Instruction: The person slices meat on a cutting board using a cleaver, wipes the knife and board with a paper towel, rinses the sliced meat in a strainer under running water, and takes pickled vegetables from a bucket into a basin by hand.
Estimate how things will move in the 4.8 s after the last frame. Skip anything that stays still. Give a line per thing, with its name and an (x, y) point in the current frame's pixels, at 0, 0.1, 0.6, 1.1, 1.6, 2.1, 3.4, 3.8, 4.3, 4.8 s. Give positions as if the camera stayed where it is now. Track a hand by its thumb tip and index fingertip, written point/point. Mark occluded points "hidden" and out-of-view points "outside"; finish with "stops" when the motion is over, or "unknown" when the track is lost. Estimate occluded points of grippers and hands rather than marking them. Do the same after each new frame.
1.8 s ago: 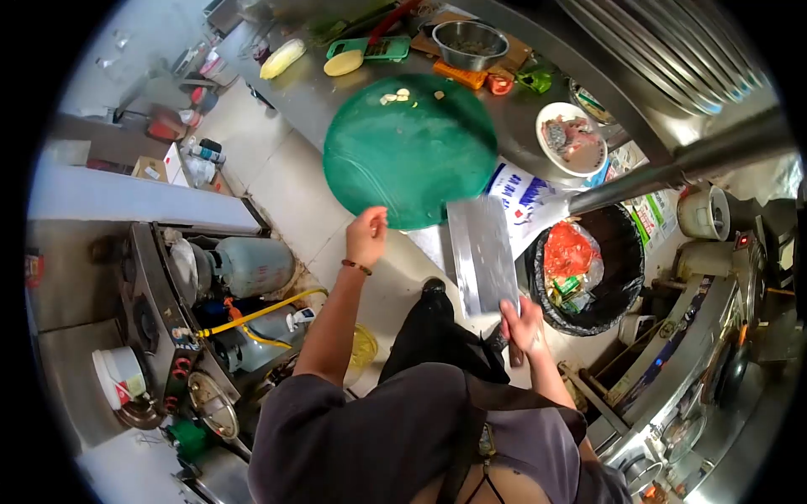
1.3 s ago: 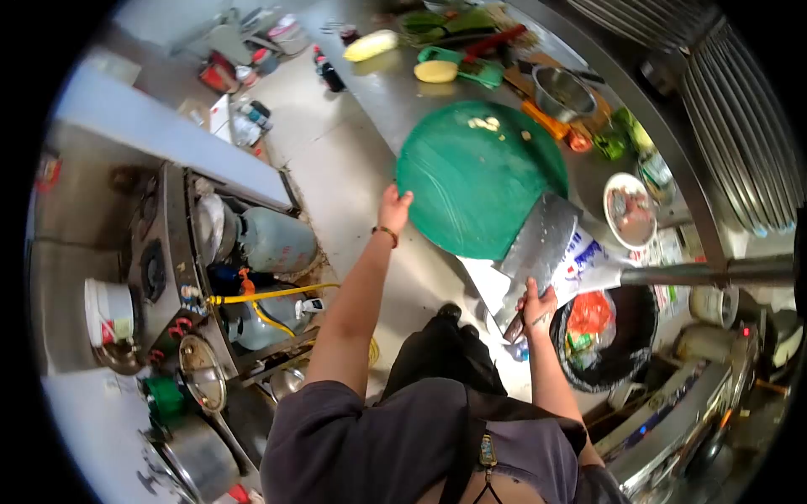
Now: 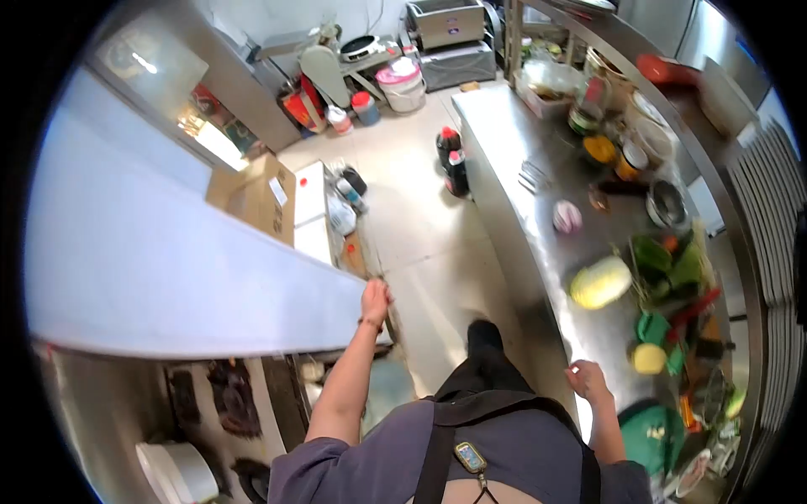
white paper towel: hidden hidden hidden hidden hidden hidden (423, 58) (416, 70) (416, 114) (519, 229)
left hand: (381, 283)/(385, 289) (353, 284)/(354, 292) (335, 191)/(327, 192) (349, 96)/(348, 94) (374, 77)/(374, 77) (397, 70)/(397, 72) (411, 54)/(412, 58) (417, 68)/(414, 76) (426, 107)/(426, 113) (528, 232)/(535, 244)
right hand: (567, 371)/(571, 370) (522, 305)/(529, 302) (402, 137)/(405, 135) (404, 78)/(407, 78) (405, 58)/(408, 57) (400, 68)/(399, 68) (431, 58)/(429, 57) (413, 68)/(417, 69) (406, 120)/(408, 125) (359, 259)/(358, 269)

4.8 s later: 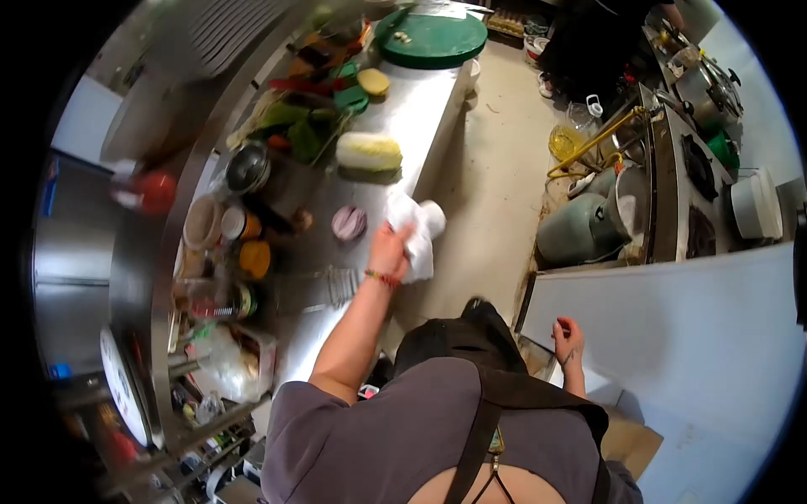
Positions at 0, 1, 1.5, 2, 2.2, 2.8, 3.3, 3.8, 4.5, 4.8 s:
steel cleaver: (435, 10) (435, 10) (440, 8) outside outside (444, 16) (448, 22) (479, 17) (444, 14) (439, 16)
white paper towel: (411, 233) (439, 75) (419, 94) (440, 64) (434, 60) (439, 64) (458, 64) (412, 47) (432, 65) (431, 65)
left hand: (408, 221)/(408, 210) (473, 74)/(451, 72) (436, 92)/(419, 94) (439, 59)/(427, 70) (434, 57)/(421, 66) (443, 61)/(428, 65) (469, 60)/(449, 65) (426, 47)/(406, 48) (435, 64)/(431, 64) (436, 63)/(431, 63)
right hand: (554, 325)/(558, 319) (529, 44)/(526, 42) (468, 15)/(465, 14) (494, 14)/(500, 18) (484, 16)/(489, 21) (471, 35)/(477, 37) (478, 46)/(481, 49) (514, 39)/(515, 42) (472, 46)/(477, 47) (469, 49)/(474, 51)

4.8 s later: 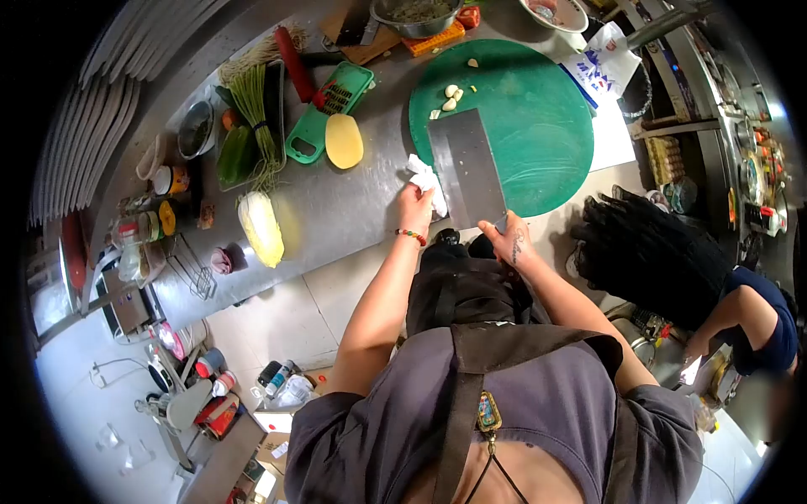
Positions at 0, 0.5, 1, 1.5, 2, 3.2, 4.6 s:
steel cleaver: (467, 170) (461, 162) (584, 123) (618, 84) (659, 86) hidden hidden
white paper towel: (426, 183) (417, 195) (457, 87) (572, 93) (684, 109) hidden hidden
left hand: (434, 186)/(433, 178) (430, 204)/(421, 186) (476, 98)/(444, 77) (578, 100)/(561, 75) (683, 112)/(684, 103) (710, 60)/(709, 53) (724, 48)/(725, 47)
right hand: (482, 222)/(494, 223) (483, 225)/(489, 215) (582, 188)/(577, 170) (588, 147)/(587, 139) (663, 154)/(665, 157) (728, 89)/(737, 95) (737, 74)/(737, 80)

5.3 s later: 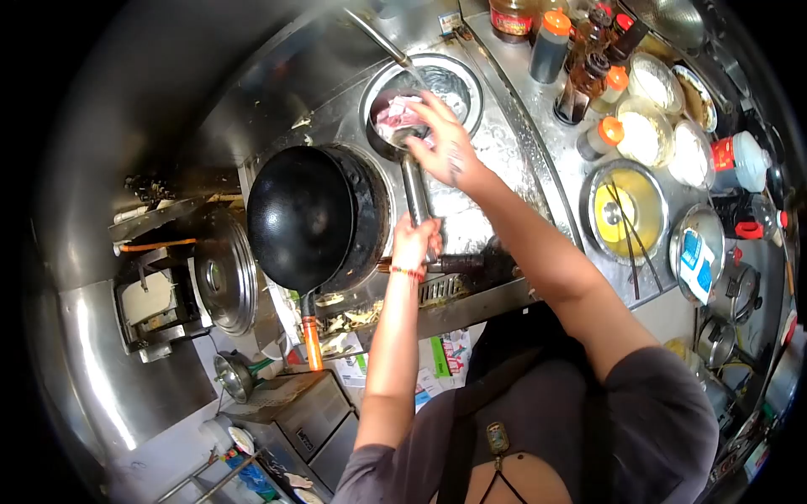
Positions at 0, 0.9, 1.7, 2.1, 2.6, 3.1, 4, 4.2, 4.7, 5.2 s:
long-handled steel ladle with sliced meat: (402, 122) (393, 139) (429, 174) (412, 171) (437, 183) (418, 156) (414, 100) (415, 128) (467, 203) (502, 213)
left hand: (435, 222)/(429, 217) (449, 259)/(443, 250) (482, 291)/(473, 277) (455, 297)/(442, 285) (415, 321)/(400, 306) (435, 280)/(427, 269) (436, 210)/(436, 201) (436, 255)/(437, 239) (477, 310)/(477, 298) (478, 301)/(470, 293)
right hand: (409, 140)/(412, 106) (445, 133)/(444, 106) (449, 187)/(460, 142) (417, 161)/(448, 122) (434, 167)/(415, 169) (396, 149)/(419, 122) (525, 245)/(526, 228) (509, 237)/(508, 220) (537, 262)/(526, 253) (605, 351)/(602, 342)

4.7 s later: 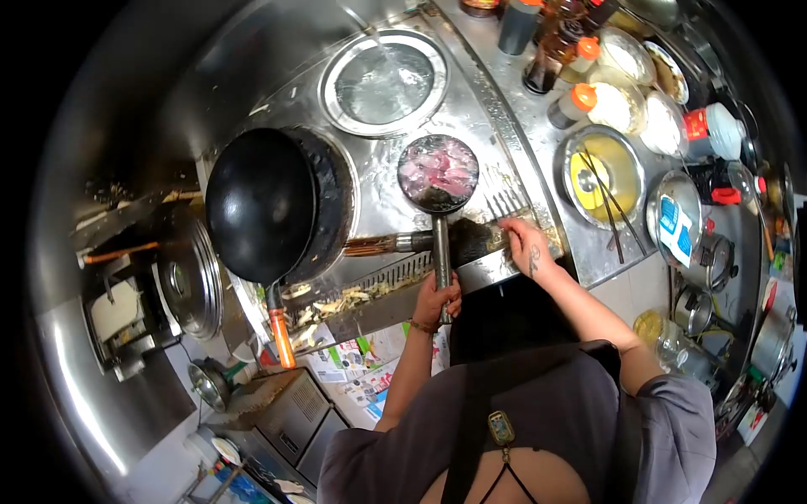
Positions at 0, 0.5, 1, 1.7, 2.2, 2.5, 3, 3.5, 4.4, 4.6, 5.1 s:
long-handled steel ladle with sliced meat: (438, 174) (475, 181) hidden hidden hidden hidden hidden hidden hidden hidden hidden
left hand: (455, 286)/(454, 274) (456, 275)/(447, 268) (733, 352)/(740, 342) (740, 400)/(739, 404) (689, 463)/(688, 465) (671, 481)/(669, 482) outside outside outside outside outside/(604, 503)
right hand: (514, 232)/(502, 223) (593, 319)/(589, 310) (686, 336)/(685, 322) (648, 430)/(647, 426) (647, 463)/(645, 462) (643, 489)/(647, 488) outside outside outside outside outside

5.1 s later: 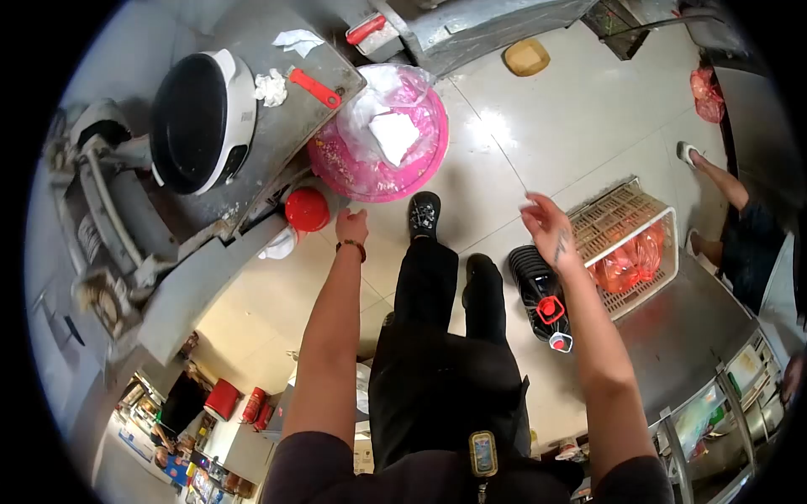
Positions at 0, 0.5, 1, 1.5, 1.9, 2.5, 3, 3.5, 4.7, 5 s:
pink plastic basin: (380, 139) (375, 132) (357, 213) (369, 227) stops
pickled mustard green: hidden hidden (384, 127) (383, 132) (395, 131) (397, 127) (414, 145) (399, 153) (404, 106) (404, 125)
left hand: (366, 212)/(358, 208) (349, 182)/(343, 185) (342, 272)/(336, 269) (353, 276)/(346, 270) (359, 272)/(352, 267) stops
right hand: (525, 217)/(529, 195) (438, 103)/(443, 98) (405, 197)/(406, 189) (382, 131)/(381, 126) (414, 141)/(413, 121) (404, 112)/(406, 107) (411, 147)/(409, 124) (404, 168)/(400, 148) (413, 101)/(411, 81) (421, 124)/(414, 96)

